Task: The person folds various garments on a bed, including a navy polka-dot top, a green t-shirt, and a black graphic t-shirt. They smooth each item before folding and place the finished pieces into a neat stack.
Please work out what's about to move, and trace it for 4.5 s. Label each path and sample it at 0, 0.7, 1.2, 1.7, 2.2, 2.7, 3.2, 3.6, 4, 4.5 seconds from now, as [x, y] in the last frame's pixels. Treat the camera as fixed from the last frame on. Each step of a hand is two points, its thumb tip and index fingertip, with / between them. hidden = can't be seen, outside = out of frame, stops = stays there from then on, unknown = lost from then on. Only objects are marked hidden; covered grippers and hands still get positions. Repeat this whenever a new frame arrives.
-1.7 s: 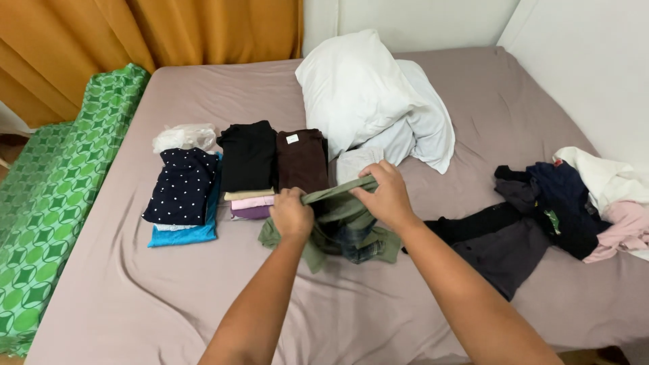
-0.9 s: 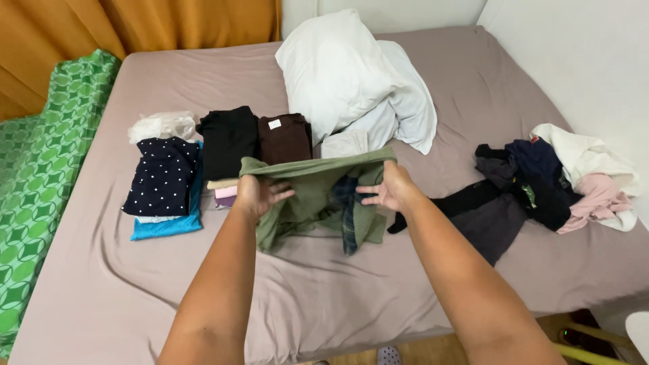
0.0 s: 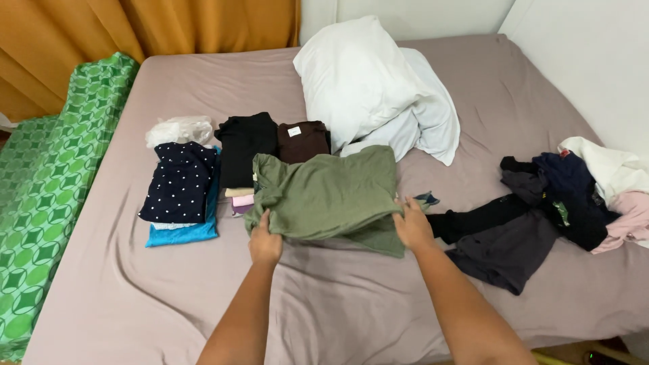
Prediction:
olive green shirt with plaid trim: [327, 199] [353, 235] [363, 253] [368, 253] [363, 255] [356, 257] [357, 257] [362, 267] [359, 268] [365, 254]
left hand: [274, 234]/[265, 209] [289, 308]/[279, 294] [321, 341]/[313, 335] [326, 316]/[324, 285] [296, 302]/[280, 277] [319, 323]/[319, 310] [319, 331]/[313, 309] [255, 308]/[245, 298] [234, 298]/[223, 298] [307, 244]/[305, 212]
right hand: [395, 213]/[398, 197] [449, 270]/[439, 250] [448, 305]/[438, 285] [419, 312]/[413, 279] [382, 323]/[387, 274] [455, 329]/[445, 292] [459, 308]/[448, 300] [462, 321]/[458, 323] [456, 295]/[454, 295] [451, 262]/[460, 252]

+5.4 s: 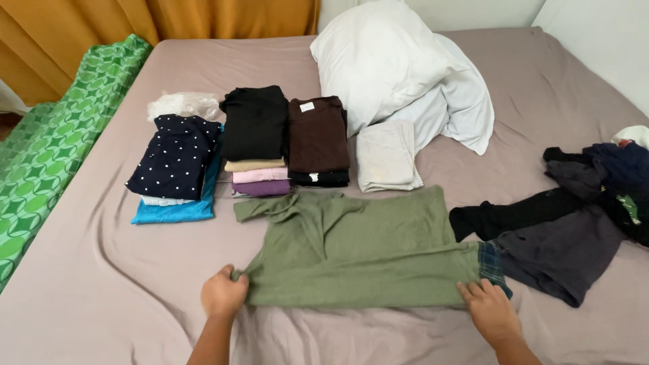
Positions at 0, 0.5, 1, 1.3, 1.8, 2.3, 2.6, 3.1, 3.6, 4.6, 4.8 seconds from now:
left hand: [241, 277]/[231, 268] [290, 266]/[283, 250] [251, 255]/[244, 258] [280, 274]/[269, 254] [287, 275]/[273, 250] [284, 273]/[268, 250] [286, 274]/[269, 252] [287, 273]/[262, 250] [287, 265]/[287, 232] [295, 272]/[292, 261] [290, 274]/[289, 262]
right hand: [474, 301]/[460, 279] [457, 262]/[455, 240] [460, 250]/[456, 247] [386, 251]/[384, 239] [282, 244]/[289, 224] [357, 252]/[363, 241] [312, 248]/[314, 224] [386, 241]/[390, 248] [394, 275]/[399, 261] [438, 281]/[435, 250] [447, 272]/[445, 263]

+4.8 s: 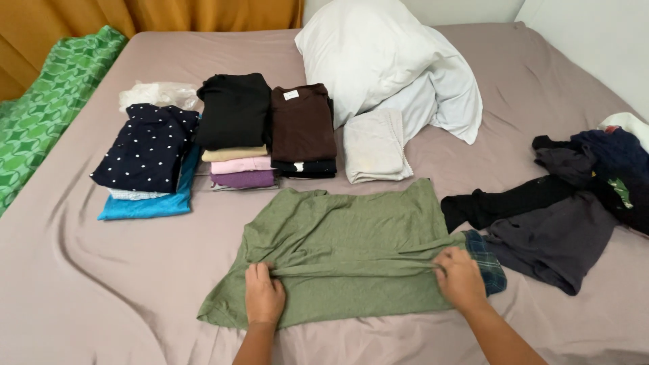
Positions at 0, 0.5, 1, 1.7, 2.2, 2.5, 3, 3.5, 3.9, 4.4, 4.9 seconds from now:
olive green shirt with plaid trim: [347, 259] [352, 259] [351, 255] [355, 255] [352, 264] [361, 264] [356, 282] [357, 287] [363, 283] [354, 287] [357, 279]
left hand: [273, 280]/[271, 267] [281, 302]/[281, 301] [334, 260]/[318, 234] [326, 261]/[317, 204] [295, 221]/[288, 223] [277, 223]/[277, 221] [300, 295]/[288, 289] [286, 319]/[299, 312] [295, 293]/[291, 292] [327, 324]/[328, 303] [313, 287]/[317, 282]
right hand: [438, 272]/[436, 263] [459, 304]/[456, 293] [416, 263]/[417, 249] [418, 227]/[413, 183] [410, 232]/[415, 214] [464, 229]/[465, 224] [425, 265]/[422, 263] [381, 234]/[367, 240] [470, 233]/[450, 222] [412, 269]/[402, 237] [444, 246]/[445, 232]

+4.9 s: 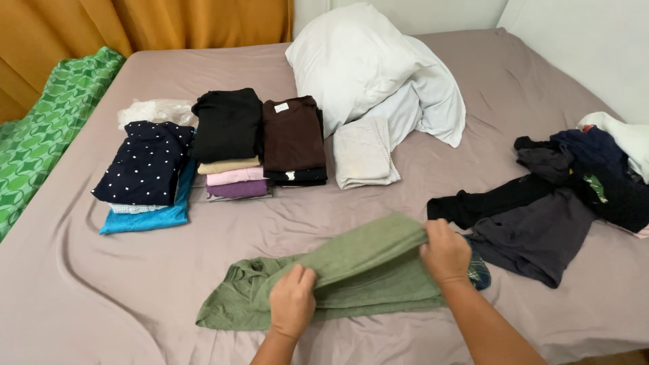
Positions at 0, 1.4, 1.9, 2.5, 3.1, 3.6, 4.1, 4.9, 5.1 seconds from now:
olive green shirt with plaid trim: [347, 276] [353, 280] [353, 283] [312, 283] [278, 283] [286, 274] [321, 233] [461, 212] [444, 194]
left hand: [307, 285]/[310, 280] [303, 266]/[304, 251] [329, 281]/[314, 266] [264, 262]/[277, 259] [228, 289]/[207, 278] [270, 282]/[256, 265] [278, 213]/[321, 205] [407, 210]/[416, 208] [373, 165]/[396, 159]
right hand: [427, 241]/[427, 229] [414, 277]/[436, 246] [449, 268]/[484, 249] [358, 254]/[372, 237] [301, 268]/[313, 252] [321, 262]/[321, 253] [307, 296]/[293, 253] [507, 163]/[470, 176] [478, 151]/[452, 153]

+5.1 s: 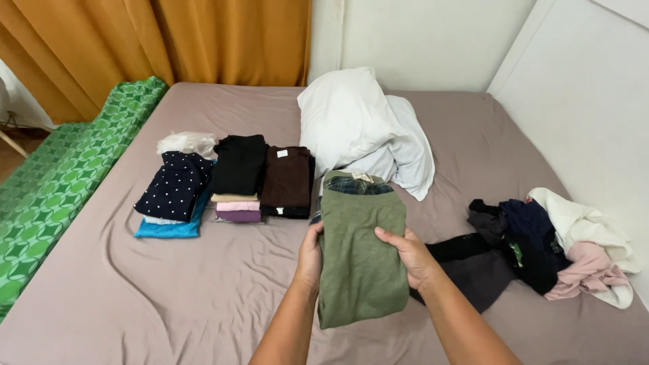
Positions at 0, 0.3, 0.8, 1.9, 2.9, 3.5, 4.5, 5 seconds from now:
olive green shirt with plaid trim: [361, 250] [335, 224] [310, 191] [334, 164] [294, 172] [286, 179] [290, 174] [290, 174]
left hand: [319, 223]/[337, 219] [297, 204]/[303, 199] [282, 160]/[275, 147] [306, 134]/[319, 139] [275, 158]/[273, 144] [268, 171]/[262, 156] [281, 157]/[265, 135] [297, 165]/[280, 135]
right hand: [379, 228]/[371, 223] [343, 200]/[339, 193] [320, 167]/[319, 159] [346, 141]/[342, 130] [308, 164]/[314, 147] [298, 171]/[310, 153] [298, 176]/[302, 149] [314, 171]/[322, 141]

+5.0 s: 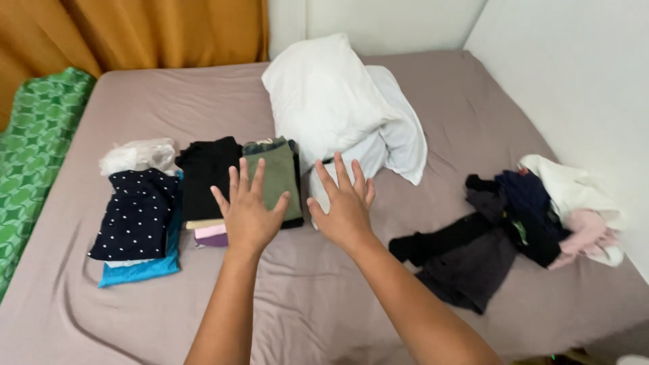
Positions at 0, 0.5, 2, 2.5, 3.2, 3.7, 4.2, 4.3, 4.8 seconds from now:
left hand: [288, 198]/[259, 160] [279, 201]/[254, 165] [533, 276]/[526, 224] [534, 245]/[536, 194] [569, 230]/[581, 179] [633, 238]/[644, 189] [573, 223]/[586, 185] [562, 223]/[575, 187] [542, 229]/[554, 193]
right hand: [312, 205]/[317, 164] [324, 218]/[342, 174] [598, 293]/[621, 248] [610, 263]/[635, 225] outside [645, 253]/outside [553, 243]/[566, 210] [541, 242]/[555, 210] [520, 248]/[533, 217]

